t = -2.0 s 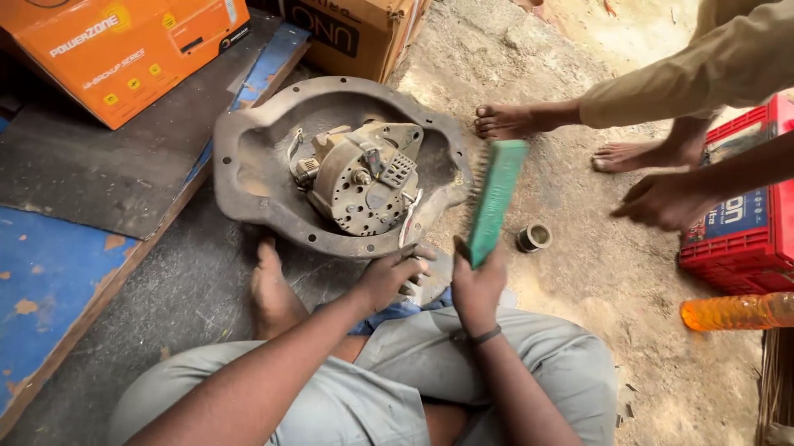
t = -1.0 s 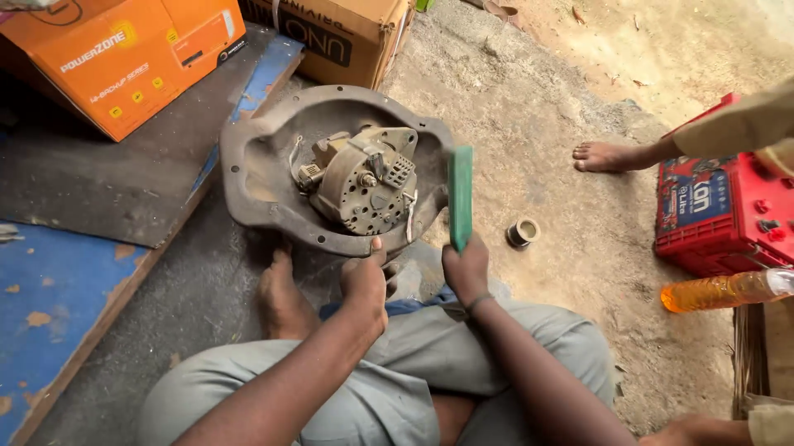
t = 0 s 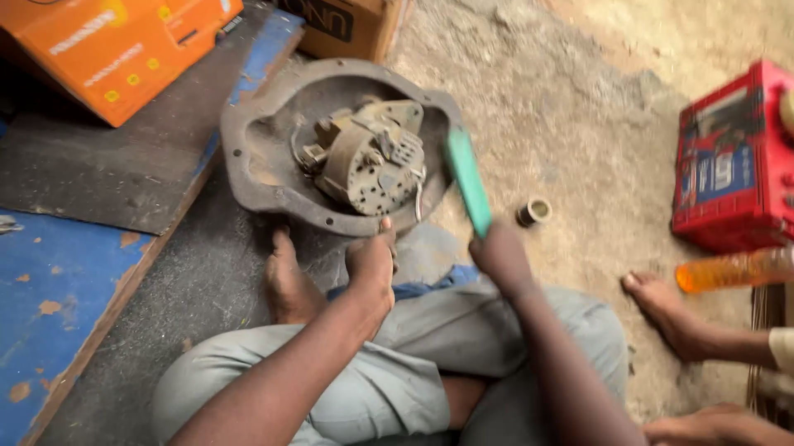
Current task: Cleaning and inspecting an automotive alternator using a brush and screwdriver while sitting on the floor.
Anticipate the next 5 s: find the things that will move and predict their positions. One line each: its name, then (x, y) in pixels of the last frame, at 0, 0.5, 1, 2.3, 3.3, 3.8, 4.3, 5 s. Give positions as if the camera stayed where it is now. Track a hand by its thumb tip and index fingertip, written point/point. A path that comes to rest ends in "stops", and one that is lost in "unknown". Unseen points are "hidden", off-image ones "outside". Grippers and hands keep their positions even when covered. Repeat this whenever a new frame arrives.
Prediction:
green wire brush: (471, 192) (502, 199) (478, 236) (406, 289) stops
white toothbrush: (418, 204) (418, 204) (418, 204) (508, 160) (428, 197) (424, 186) (417, 178) (421, 199)
round perforated alternator housing: (372, 168) (372, 168) (372, 168) (380, 167) (384, 171) stops
left hand: (392, 219)/(391, 246) (396, 218)/(409, 236) (429, 245)/(422, 269) (401, 176)/(347, 120) (401, 176)/(338, 118) (394, 177)/(338, 121) (396, 178)/(329, 116) (397, 176)/(337, 119)
right hand: (476, 236)/(487, 239) (475, 232)/(480, 238) (459, 234)/(449, 240) (523, 170)/(530, 172) (422, 232)/(432, 220) (416, 223)/(426, 179) (414, 218)/(417, 173) (422, 235)/(423, 194)

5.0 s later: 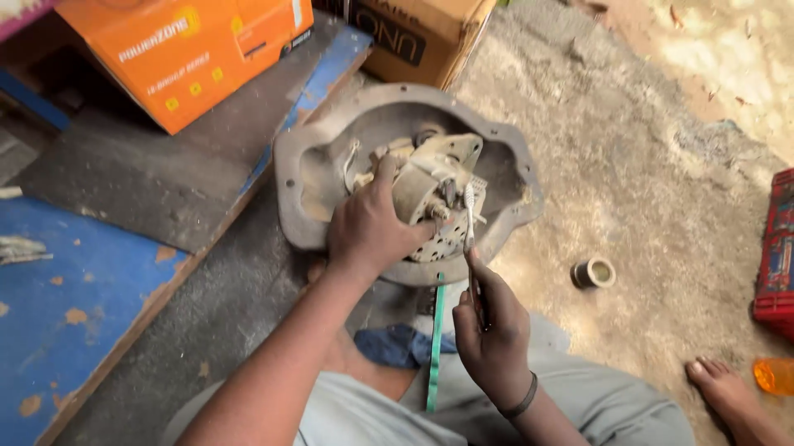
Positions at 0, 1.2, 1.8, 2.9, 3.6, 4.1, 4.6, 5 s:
white toothbrush: (470, 250) (485, 243) (516, 248) (596, 266) (581, 277) (605, 279) (586, 266) (566, 274)
round perforated alternator housing: (434, 207) (442, 209) (446, 208) (475, 235) stops
left hand: (448, 223)/(392, 153) (459, 222)/(404, 156) (455, 235)/(417, 171) (467, 279)/(478, 224) (458, 273)/(477, 230) (466, 271)/(482, 223) (464, 272)/(496, 215) (468, 273)/(500, 214)
right hand: (468, 295)/(476, 252) (502, 288)/(500, 246) (546, 287)/(545, 264) (607, 228)/(615, 255) (605, 229)/(629, 259) (640, 231)/(638, 255) (607, 225)/(621, 250) (597, 228)/(612, 259)

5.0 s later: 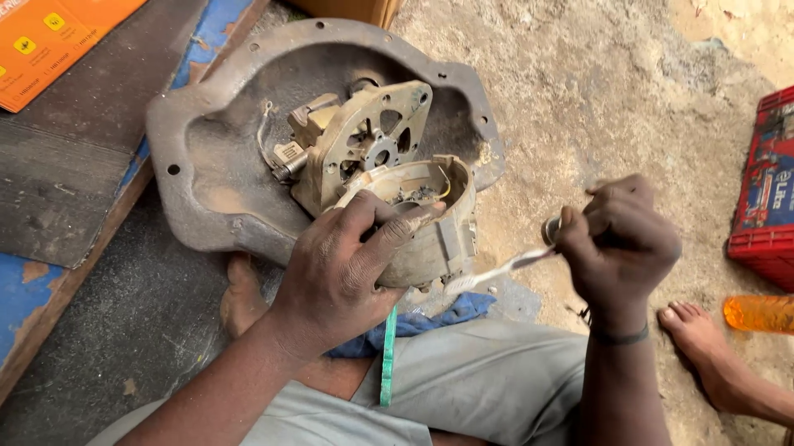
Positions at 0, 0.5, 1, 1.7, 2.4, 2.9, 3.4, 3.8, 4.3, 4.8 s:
white toothbrush: (533, 256) (533, 247) (514, 247) (501, 261) (524, 251) (507, 260) (517, 272) (534, 268) (522, 273) (504, 278)
left hand: (405, 281)/(435, 209) (400, 283)/(430, 216) (409, 286)/(433, 207) (408, 276)/(414, 215) (404, 277)/(417, 221) (402, 271)/(414, 219) (397, 279)/(418, 215) (392, 274)/(434, 188) (393, 282)/(441, 179) (396, 288)/(426, 210)
right hand: (570, 204)/(589, 242) (571, 198)/(583, 232) (559, 194)/(578, 226) (546, 204)/(565, 230) (570, 193)/(571, 232) (564, 204)/(569, 237) (566, 222)/(580, 263) (578, 232)/(591, 271) (588, 242)/(598, 277) (577, 236)/(588, 276)

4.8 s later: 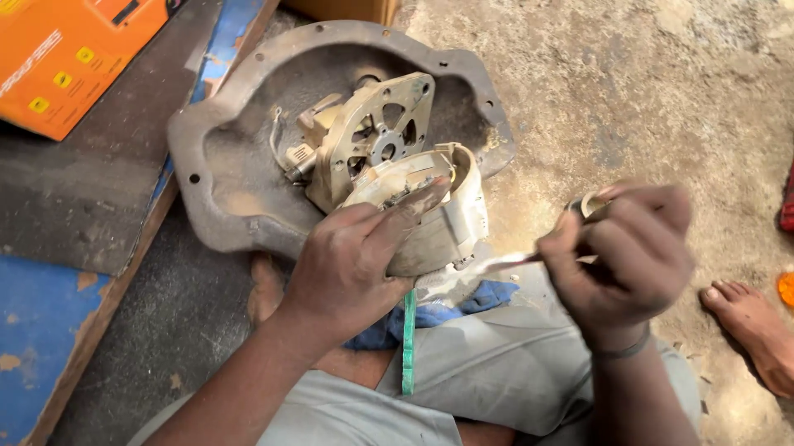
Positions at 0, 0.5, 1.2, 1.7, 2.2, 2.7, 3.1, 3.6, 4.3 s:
white toothbrush: (519, 260) (627, 186) (545, 200) (529, 208) (486, 220) (390, 297) (406, 280) (393, 270) (390, 269)
round perforated alternator housing: (419, 211) (427, 213) (361, 190) (352, 182) (352, 176) (343, 182) (329, 191) (338, 191) (348, 179)
left hand: (408, 277)/(429, 196) (419, 289)/(423, 237) (373, 250)/(332, 159) (369, 243)/(338, 162) (363, 207)/(328, 150) (324, 182)/(304, 151) (305, 181)/(297, 157) (328, 196)/(312, 166) (338, 188)/(320, 164)
right hand: (593, 211)/(607, 252) (635, 173)/(616, 199) (578, 204)/(536, 208) (548, 222)/(522, 227) (505, 234)/(494, 233) (414, 324)/(422, 283) (421, 316)/(429, 308) (390, 308)/(402, 301) (389, 306)/(403, 305)

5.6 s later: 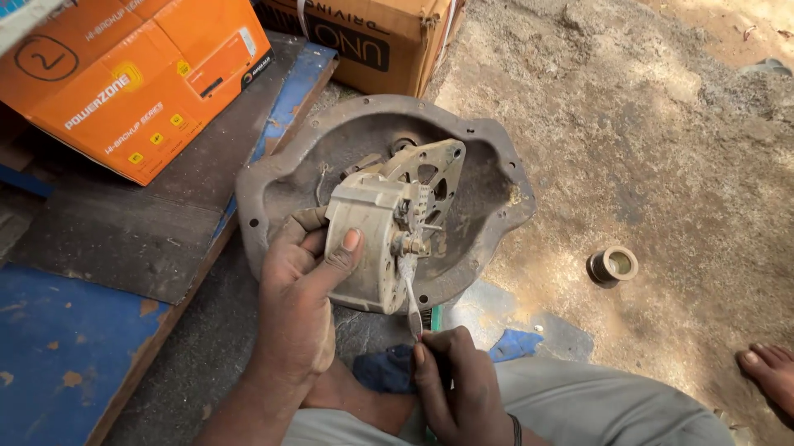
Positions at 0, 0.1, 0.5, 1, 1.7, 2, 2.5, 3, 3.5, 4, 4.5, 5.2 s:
white toothbrush: (416, 326) (417, 330) (431, 312) (417, 340) (416, 329) (418, 346) (417, 338) (411, 327) (412, 331) (410, 335) (405, 339) (396, 342)
left hand: (354, 235)/(348, 219) (354, 237)/(349, 218) (364, 239)/(354, 218) (364, 241)/(354, 217) (364, 241)/(357, 216) (366, 243)/(356, 214) (341, 234)/(340, 216) (333, 230)/(331, 212) (335, 230)/(334, 215) (335, 229)/(336, 212) (336, 229)/(336, 209) (326, 227)/(329, 207)
right hand: (423, 353)/(428, 342) (423, 362)/(426, 353) (434, 349)/(442, 340) (423, 368)/(431, 362) (418, 362)/(424, 356) (422, 376)/(427, 372) (432, 362)/(416, 344) (426, 339)/(407, 322) (423, 341)/(406, 339) (424, 346)/(408, 347) (418, 350)/(402, 352) (406, 356)/(404, 356)

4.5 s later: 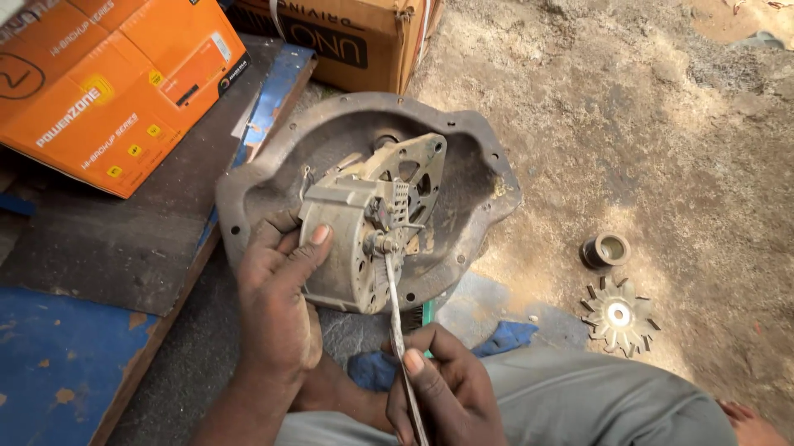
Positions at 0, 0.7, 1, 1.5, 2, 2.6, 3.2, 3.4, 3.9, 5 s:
white toothbrush: (398, 337) (389, 339) (388, 343) (410, 278) (411, 263) (394, 307) (449, 235) (450, 232) (406, 263) (386, 279)
left hand: (315, 227)/(317, 205) (305, 225)/(309, 204) (299, 225)/(307, 204) (300, 224)/(309, 202) (301, 226)/(309, 204) (298, 220)/(308, 201) (291, 212)/(301, 198) (287, 209)/(298, 197) (280, 202)/(300, 192) (295, 202)/(316, 209)
right hand: (411, 347)/(396, 350) (400, 354)/(398, 353) (396, 361)/(395, 360) (407, 306)/(403, 306) (412, 289)/(413, 289) (408, 324)/(406, 313) (462, 240)/(458, 234) (472, 234)/(470, 225) (418, 278)/(428, 270) (389, 304)/(398, 315)

